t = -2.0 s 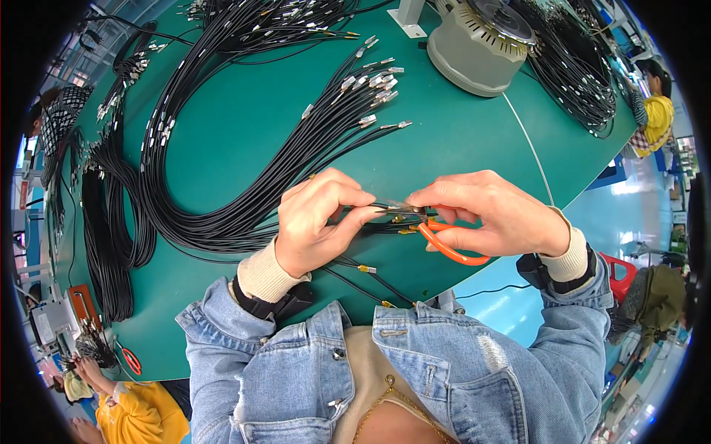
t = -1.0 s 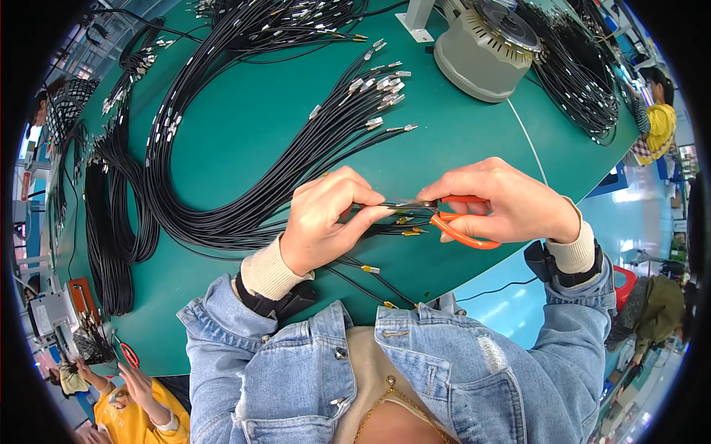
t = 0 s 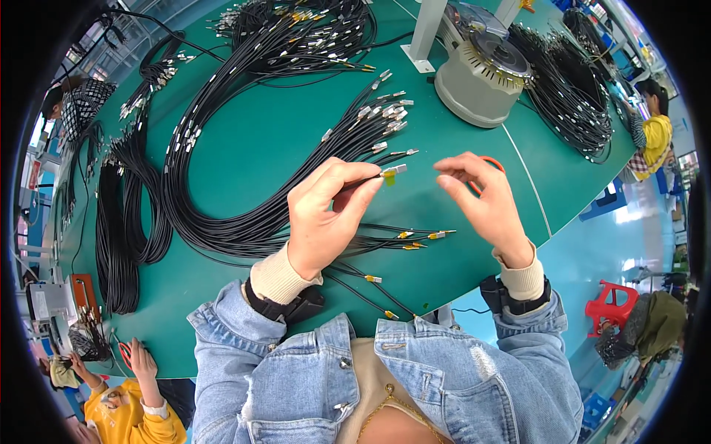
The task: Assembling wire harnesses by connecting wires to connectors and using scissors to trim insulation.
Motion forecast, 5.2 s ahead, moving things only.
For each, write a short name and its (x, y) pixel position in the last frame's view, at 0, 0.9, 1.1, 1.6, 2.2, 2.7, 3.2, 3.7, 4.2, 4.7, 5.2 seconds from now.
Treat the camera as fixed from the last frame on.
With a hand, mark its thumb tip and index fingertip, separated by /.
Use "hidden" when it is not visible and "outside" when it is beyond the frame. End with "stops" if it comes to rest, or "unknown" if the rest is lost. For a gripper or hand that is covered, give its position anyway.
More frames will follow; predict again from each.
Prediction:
black cable with metal connector: (380, 175) (378, 185) (378, 186) (381, 186) (399, 178) hidden hidden hidden hidden hidden (418, 190)
piece of yellow tape: hidden (527, 71) (529, 73) (530, 64) (282, 10) (120, 332) (119, 352) (124, 353) (138, 358) hidden hidden
piece of yellow tape: hidden hidden hidden hidden (281, 31) (127, 341) (130, 366) (136, 379) (136, 379) hidden hidden
left hand: (375, 183)/(373, 173) (374, 191)/(372, 183) (374, 192)/(372, 184) (376, 192)/(375, 183) (397, 184)/(395, 175) (336, 171)/(329, 154) (279, 202)/(263, 190) (271, 208)/(256, 198) (270, 213)/(258, 205) (279, 200)/(271, 192) (405, 192)/(404, 179)
right hand: (452, 177)/(447, 163) (529, 62)/(528, 66) (531, 63)/(529, 64) (532, 58)/(529, 58) outside/(287, 12) (107, 329)/(122, 330) (110, 348)/(123, 351) (117, 353)/(130, 354) (125, 356)/(140, 360) (122, 351)/(139, 350) (218, 82)/(219, 99)

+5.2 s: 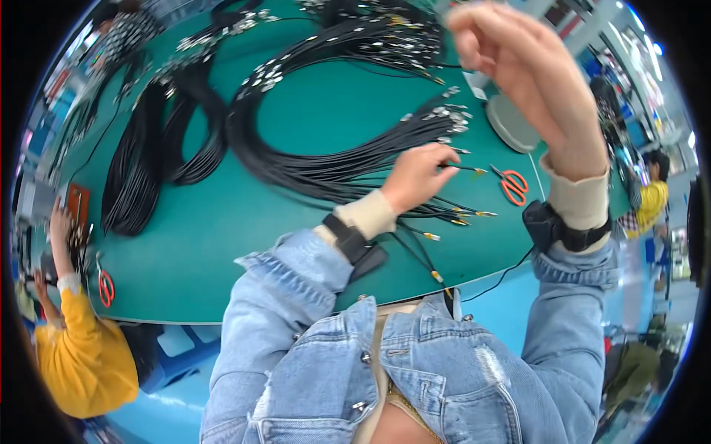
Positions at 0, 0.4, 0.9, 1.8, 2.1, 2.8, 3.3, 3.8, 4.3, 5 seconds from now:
black cable with metal connector: (462, 168) (449, 144) (451, 140) (452, 148) (451, 149) (451, 155) (453, 156) (462, 159) (446, 214) hidden
left hand: (451, 167)/(452, 157) (444, 148)/(446, 141) (445, 145)/(445, 139) (448, 148)/(443, 149) (448, 151)/(440, 153) (452, 148)/(448, 168) (452, 147)/(450, 171) (463, 163)/(458, 172) (409, 169)/(414, 157) (393, 156)/(389, 151)
right hand: (479, 9)/(441, 15) (494, 149)/(483, 147) (458, 154)/(456, 149) (459, 158)/(458, 158) (460, 158)/(459, 159) (458, 161)/(457, 159) (468, 151)/(460, 150) (472, 158)/(465, 158) (468, 213)/(467, 213) (465, 151)/(462, 150)

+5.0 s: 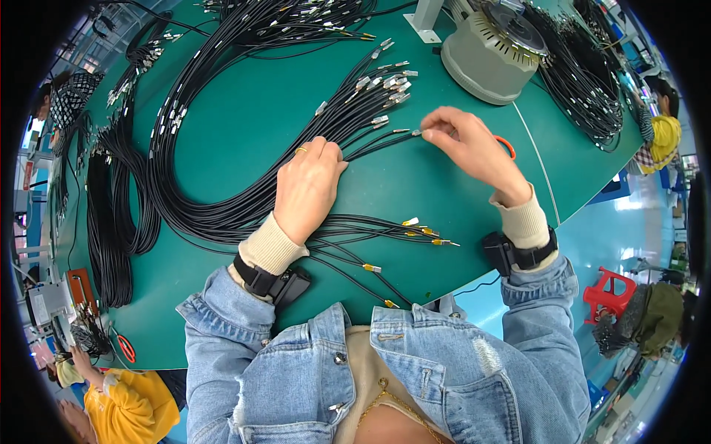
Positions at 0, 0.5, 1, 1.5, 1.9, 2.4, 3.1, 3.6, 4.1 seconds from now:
black cable with metal connector: (404, 137) (422, 143) (435, 170) (431, 168) (430, 169) (426, 156) stops
piece of yellow tape: hidden hidden hidden (543, 55) (541, 54) (554, 44) (433, 152) stops
left hand: (338, 165)/(330, 163) (379, 166)/(375, 154) (425, 178)/(420, 173) (422, 178)/(417, 171) (422, 178)/(416, 172) (418, 168)/(419, 157) stops
right hand: (430, 136)/(427, 133) (448, 137)/(434, 136) (569, 67)/(560, 62) (547, 49)/(547, 56) (547, 46)/(547, 54) (558, 50)/(553, 54) (438, 163)/(439, 162) stops

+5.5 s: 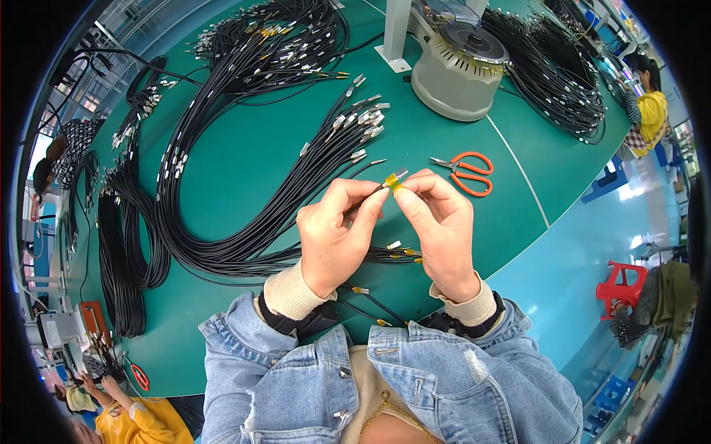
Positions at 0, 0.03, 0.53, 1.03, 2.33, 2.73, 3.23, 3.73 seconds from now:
black cable with metal connector: (382, 186) (382, 187) (386, 190) (392, 198) hidden hidden hidden hidden
black cable with metal connector: (367, 166) (367, 166) (367, 166) (367, 166) (367, 166) (378, 173) (380, 188) (378, 189)
left hand: (380, 195)/(372, 188) (379, 195)/(371, 189) (382, 197)/(378, 201) (381, 196)/(388, 216) (355, 181)/(349, 175) (364, 187)/(355, 183) (381, 197)/(383, 192) (377, 195)/(378, 194)
right hand: (400, 196)/(397, 193) (400, 196)/(397, 193) (399, 196)/(396, 194) (401, 196)/(398, 192) (444, 204)/(438, 198) (399, 162)/(393, 160) (429, 147)/(420, 145) (514, 63)/(510, 67)

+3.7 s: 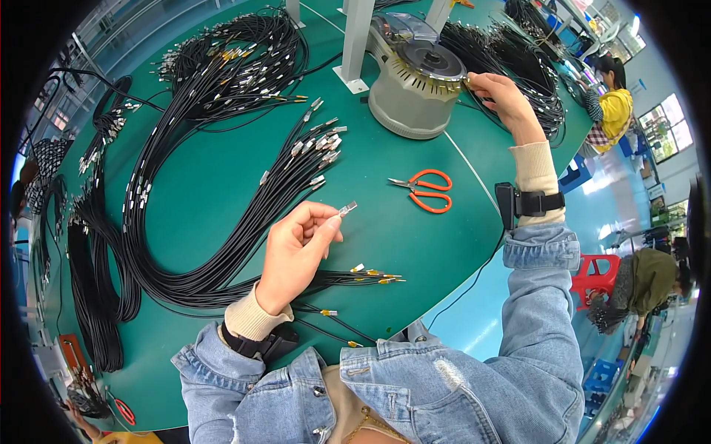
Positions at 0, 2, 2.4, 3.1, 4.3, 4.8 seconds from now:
black cable with metal connector: (339, 214) (328, 214) (330, 216) (322, 211) (329, 214) (336, 220)
piece of yellow tape: (465, 80) hidden (335, 210) (330, 210) (335, 210) (340, 214)
left hand: (338, 221)/(339, 219) (330, 219)/(322, 218) (332, 222)/(326, 216) (322, 218)/(317, 198) (325, 219)/(322, 221) (326, 222)/(330, 231)

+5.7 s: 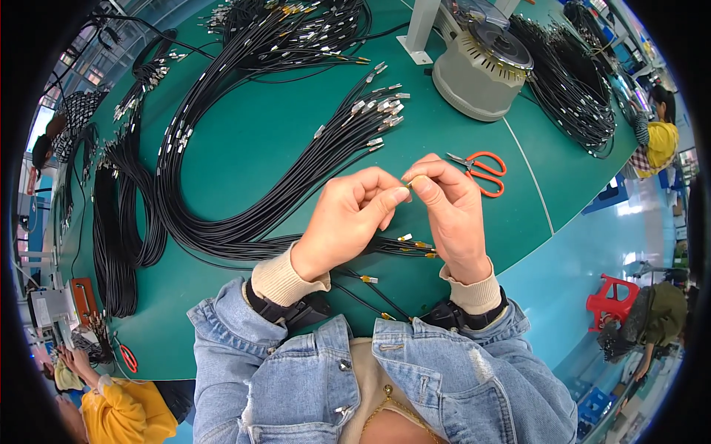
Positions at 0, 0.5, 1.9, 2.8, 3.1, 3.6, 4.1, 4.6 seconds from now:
black cable with metal connector: (407, 186) (409, 206) (408, 228) (408, 228) hidden hidden hidden hidden
piece of yellow tape: (410, 184) (415, 204) (421, 226) (421, 226) hidden hidden hidden hidden
piece of yellow tape: hidden hidden hidden (484, 109) (375, 173) (375, 170) (375, 170) hidden
left hand: (405, 192)/(404, 199) (403, 211)/(400, 202) (375, 188)/(374, 184) (366, 180)/(361, 181) (369, 182)/(362, 181) unknown
right hand: (418, 182)/(407, 178) (426, 200)/(417, 196) (533, 88)/(521, 83) (491, 117)/(484, 120) (383, 187)/(386, 183) (380, 180)/(386, 180) stops

